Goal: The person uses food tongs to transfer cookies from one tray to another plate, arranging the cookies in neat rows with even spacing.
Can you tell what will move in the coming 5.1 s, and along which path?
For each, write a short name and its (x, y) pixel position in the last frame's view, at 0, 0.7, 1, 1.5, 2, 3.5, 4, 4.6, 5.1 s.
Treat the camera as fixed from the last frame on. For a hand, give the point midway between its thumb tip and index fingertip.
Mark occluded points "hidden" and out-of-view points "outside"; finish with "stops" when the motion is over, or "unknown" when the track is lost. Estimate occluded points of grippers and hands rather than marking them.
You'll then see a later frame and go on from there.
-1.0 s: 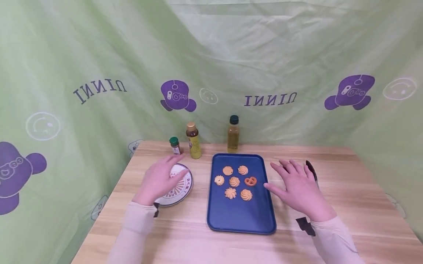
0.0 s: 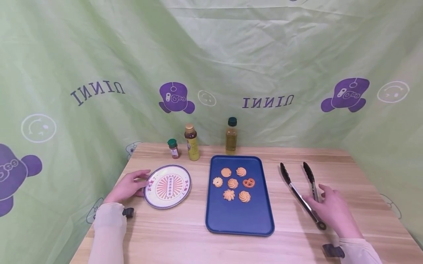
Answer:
black-tipped metal food tongs: (303, 191) (304, 192) (304, 193) (308, 191) (312, 189) (266, 181) (255, 184) (249, 183) (249, 182)
right hand: (314, 190) (306, 201) (305, 205) (310, 201) (317, 194) (272, 186) (260, 187) (255, 188) (254, 188)

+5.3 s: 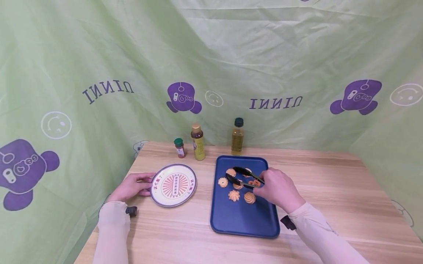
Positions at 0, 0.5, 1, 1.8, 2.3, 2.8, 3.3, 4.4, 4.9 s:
black-tipped metal food tongs: (254, 183) (251, 181) (228, 178) (189, 184) (189, 185) (189, 185) (193, 185) (245, 187) (266, 187)
flat round cookie: (231, 173) (227, 170) (204, 168) (169, 174) stops
right hand: (259, 190) (256, 188) (231, 184) (193, 191) (192, 192) (193, 192) (197, 193) (249, 192) (272, 193)

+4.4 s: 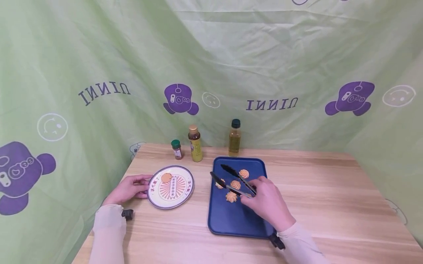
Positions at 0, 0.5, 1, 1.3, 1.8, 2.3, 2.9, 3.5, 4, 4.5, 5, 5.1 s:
black-tipped metal food tongs: (242, 188) (263, 187) (265, 189) (266, 189) (266, 189) (262, 187) (237, 184) (204, 187) (198, 187) (197, 187) (199, 189) (200, 189)
swirl cookie: (244, 174) (244, 174) (244, 174) (244, 174) (244, 173) (240, 171) (217, 169) (183, 175) (179, 176) stops
right hand: (246, 192) (268, 193) (271, 196) (271, 196) (272, 196) (268, 194) (242, 189) (209, 194) (201, 196) (200, 195) (203, 198) (204, 198)

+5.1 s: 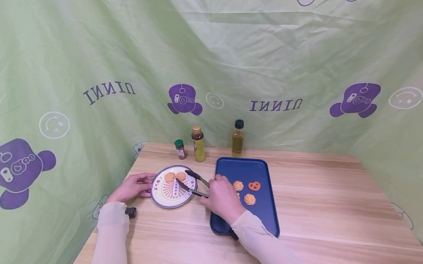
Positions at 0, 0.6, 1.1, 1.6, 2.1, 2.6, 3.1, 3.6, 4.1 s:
black-tipped metal food tongs: (203, 188) (218, 192) (239, 197) (245, 198) (244, 197) (244, 198) (243, 198) (241, 192) (209, 192)
pale ridged ring cookie: (223, 184) (223, 184) (223, 184) (223, 184) (223, 184) (223, 184) (221, 184) (219, 179) (187, 180)
right hand: (207, 198) (225, 200) (247, 203) (252, 203) (251, 203) (250, 204) (250, 205) (247, 198) (215, 198)

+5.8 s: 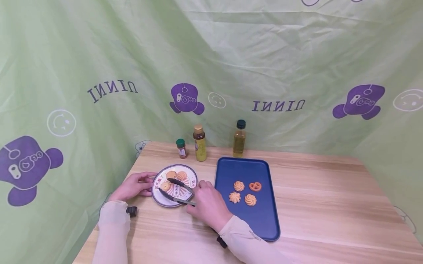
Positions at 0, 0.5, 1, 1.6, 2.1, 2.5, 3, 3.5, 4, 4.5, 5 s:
black-tipped metal food tongs: (186, 195) (202, 197) (230, 198) (262, 198) (263, 199) (262, 198) (262, 199) (261, 195) (233, 194) (202, 196) (194, 197)
swirl cookie: (239, 186) (239, 186) (239, 186) (239, 186) (239, 186) (240, 185) (239, 184) (238, 181) (211, 180) (181, 183) (174, 186)
right hand: (191, 201) (209, 202) (237, 204) (268, 203) (270, 206) (269, 206) (269, 206) (267, 202) (240, 199) (208, 202) (201, 204)

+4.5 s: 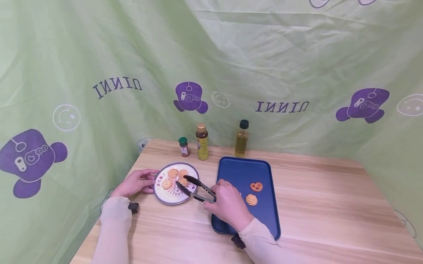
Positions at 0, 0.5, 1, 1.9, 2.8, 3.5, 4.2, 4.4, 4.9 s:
black-tipped metal food tongs: (204, 194) (196, 195) (199, 194) (242, 191) (277, 203) (280, 205) (271, 197) (261, 196) (234, 196)
pretzel-shaped cookie: (256, 187) (256, 187) (256, 187) (256, 187) (256, 187) (258, 186) (247, 179) (237, 178) (211, 180)
right hand: (210, 200) (202, 202) (206, 200) (247, 196) (285, 211) (289, 213) (278, 205) (268, 202) (241, 203)

